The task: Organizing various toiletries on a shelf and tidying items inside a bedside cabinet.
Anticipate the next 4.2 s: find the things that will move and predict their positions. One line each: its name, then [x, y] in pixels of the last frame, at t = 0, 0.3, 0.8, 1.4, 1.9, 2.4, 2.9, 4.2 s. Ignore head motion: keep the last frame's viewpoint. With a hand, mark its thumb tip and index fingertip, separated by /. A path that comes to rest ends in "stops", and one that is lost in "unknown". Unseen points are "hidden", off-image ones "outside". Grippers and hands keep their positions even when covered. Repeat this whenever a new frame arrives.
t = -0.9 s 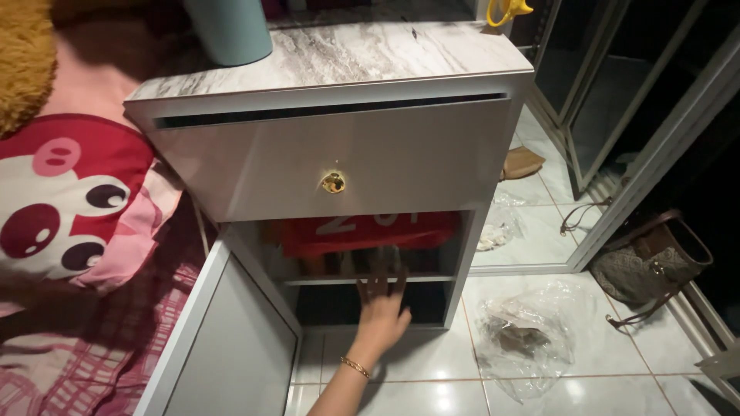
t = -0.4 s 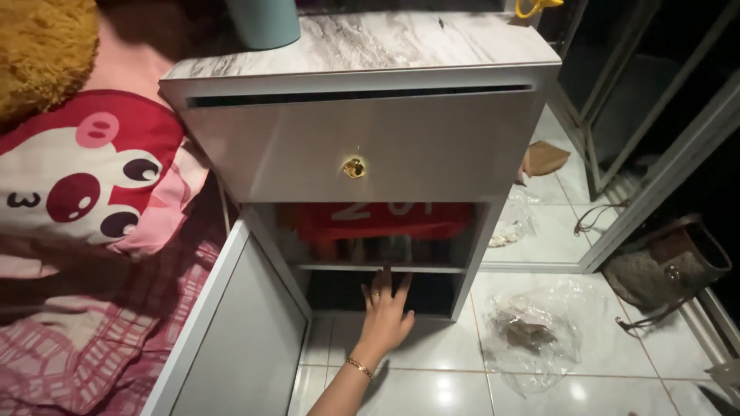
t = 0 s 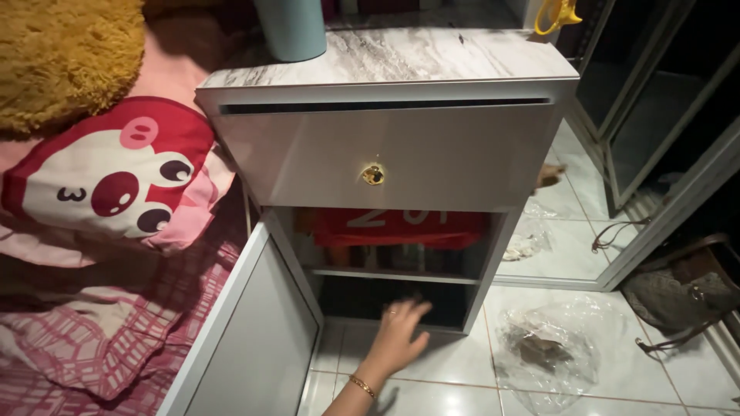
brown paper packet: hidden hidden [422, 319] [405, 249] hidden hidden hidden hidden
left hand: [421, 333]/[418, 297] [457, 359]/[462, 325] [346, 289]/[404, 275] [371, 249]/[381, 245] [381, 210]/[377, 193] [395, 301]/[395, 295] [384, 286]/[375, 271] [394, 319]/[391, 308]

